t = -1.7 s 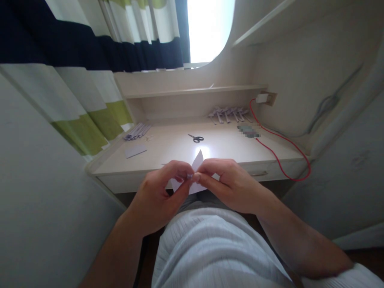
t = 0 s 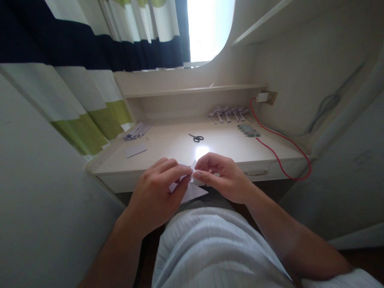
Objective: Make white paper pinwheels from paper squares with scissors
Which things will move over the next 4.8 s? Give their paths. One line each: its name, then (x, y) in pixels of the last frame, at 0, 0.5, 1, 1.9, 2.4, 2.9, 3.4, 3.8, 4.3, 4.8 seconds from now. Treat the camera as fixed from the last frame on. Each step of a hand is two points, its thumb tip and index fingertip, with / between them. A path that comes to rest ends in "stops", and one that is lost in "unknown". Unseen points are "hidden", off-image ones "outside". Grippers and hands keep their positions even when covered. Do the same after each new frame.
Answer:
white paper pinwheel: (191, 182) (190, 183) (189, 184) (190, 178) (189, 179) (184, 177) (184, 176) (187, 174) stops
left hand: (187, 177)/(194, 177) (190, 181)/(195, 182) (190, 178)/(193, 181) (189, 177)/(192, 180) (189, 177)/(191, 180) (179, 158)/(174, 153) (182, 163)/(181, 154) (179, 164)/(185, 163) (180, 168)/(187, 165) (185, 174)/(190, 169)
right hand: (193, 176)/(196, 173) (199, 175)/(197, 180) (198, 182)/(197, 181) (196, 181)/(196, 181) (196, 178)/(195, 179) (196, 174)/(196, 176) (198, 172)/(198, 175) (199, 170)/(199, 172) (197, 171)/(197, 173) (196, 173)/(196, 176)

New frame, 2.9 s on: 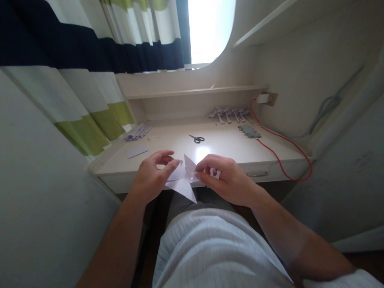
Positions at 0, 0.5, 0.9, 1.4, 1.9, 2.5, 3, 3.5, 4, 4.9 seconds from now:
left hand: (180, 159)/(175, 153) (183, 164)/(182, 155) (180, 164)/(186, 164) (181, 169)/(188, 165) (186, 175)/(191, 170) (187, 177)/(191, 172) stops

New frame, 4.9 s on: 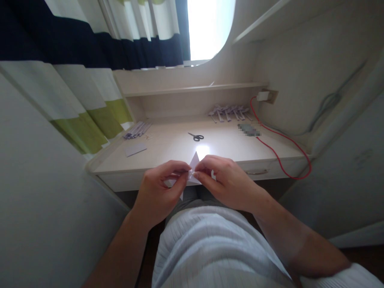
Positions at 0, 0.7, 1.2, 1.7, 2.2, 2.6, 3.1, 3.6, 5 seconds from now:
white paper pinwheel: (191, 174) (191, 173) (191, 173) (194, 174) (193, 170) (198, 172) (197, 171) (197, 174) (197, 167)
left hand: (188, 175)/(191, 171) (186, 175)/(189, 173) (186, 176)/(190, 174) (188, 179)/(194, 177) (189, 171)/(193, 170) (192, 171)/(197, 171) (193, 170)/(192, 170) (191, 174)/(195, 173) (192, 174)/(202, 175)
right hand: (197, 173)/(196, 178) (196, 173)/(196, 179) (194, 175)/(194, 179) (196, 176)/(197, 179) (198, 171)/(200, 175) (202, 171)/(202, 175) (203, 169)/(203, 173) (204, 173)/(203, 178) (204, 173)/(204, 177)

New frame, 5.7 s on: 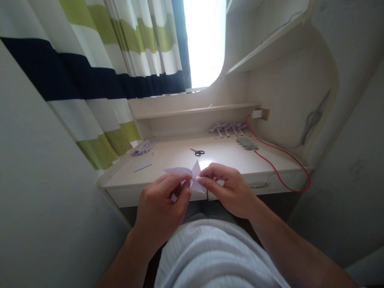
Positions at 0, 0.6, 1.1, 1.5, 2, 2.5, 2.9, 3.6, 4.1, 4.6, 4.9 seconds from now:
white paper pinwheel: (191, 177) (193, 178) (194, 181) (192, 184) (191, 185) (188, 181) (188, 179) (191, 176) stops
left hand: (186, 183)/(193, 180) (188, 182)/(192, 183) (189, 183)/(194, 183) (188, 184)/(194, 184) (187, 182)/(194, 183) (182, 167)/(181, 162) (180, 171)/(176, 168) (183, 176)/(189, 178) (180, 175)/(186, 176) (182, 175)/(186, 174) (182, 175)/(186, 172)

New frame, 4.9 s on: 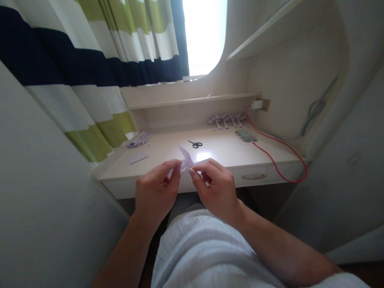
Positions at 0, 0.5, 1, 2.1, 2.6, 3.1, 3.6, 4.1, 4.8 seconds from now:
left hand: (178, 167)/(182, 164) (183, 169)/(182, 165) (182, 171)/(183, 166) (184, 174)/(187, 167) (184, 172)/(186, 165) (183, 173)/(183, 170) (182, 176)/(184, 172) (184, 176)/(186, 175) (183, 176)/(181, 173)

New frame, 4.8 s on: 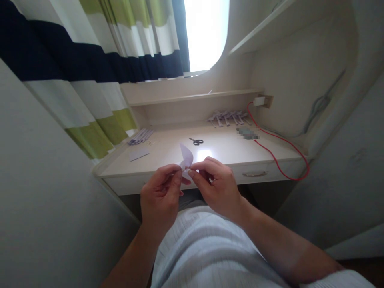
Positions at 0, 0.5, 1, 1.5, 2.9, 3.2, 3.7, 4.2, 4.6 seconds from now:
left hand: (184, 173)/(182, 170) (186, 172)/(184, 169) (185, 171)/(185, 169) (185, 171)/(187, 166) (179, 169)/(177, 163) (178, 168)/(177, 164) (182, 169)/(178, 166) (180, 168)/(177, 166) (179, 170)/(177, 169)
right hand: (191, 172)/(189, 174) (192, 171)/(190, 174) (191, 172)/(189, 174) (192, 169)/(191, 171) (195, 165)/(195, 166) (193, 171)/(191, 175) (191, 169)/(190, 173) (190, 169)/(191, 174) (190, 169)/(187, 172)

